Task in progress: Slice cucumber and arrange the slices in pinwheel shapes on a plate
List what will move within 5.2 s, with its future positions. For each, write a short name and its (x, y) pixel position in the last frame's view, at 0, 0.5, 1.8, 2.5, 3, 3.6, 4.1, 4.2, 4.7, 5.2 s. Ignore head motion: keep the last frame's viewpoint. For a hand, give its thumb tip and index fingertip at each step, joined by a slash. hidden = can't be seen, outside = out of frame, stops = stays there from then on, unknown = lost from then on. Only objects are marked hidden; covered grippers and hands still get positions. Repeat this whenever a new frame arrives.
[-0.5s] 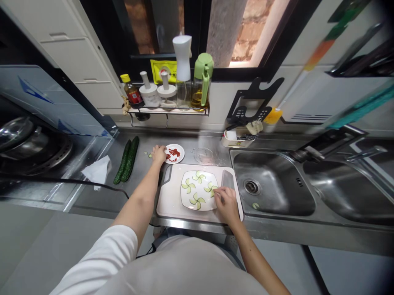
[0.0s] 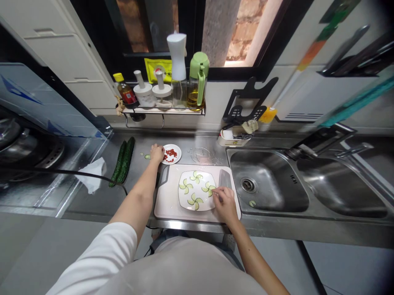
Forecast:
small red chili piece: hidden (174, 154) (191, 171) (190, 171) (192, 171) (194, 175) stops
left hand: (163, 150)/(165, 150) (175, 151)/(174, 150) (192, 171)/(189, 170) (191, 172)/(188, 170) (193, 171)/(191, 169) (193, 174)/(192, 174) stops
right hand: (215, 194)/(210, 191) (207, 182)/(203, 181) (194, 163)/(193, 165) (193, 169)/(191, 170) (195, 171)/(193, 172) (198, 177)/(197, 178) stops

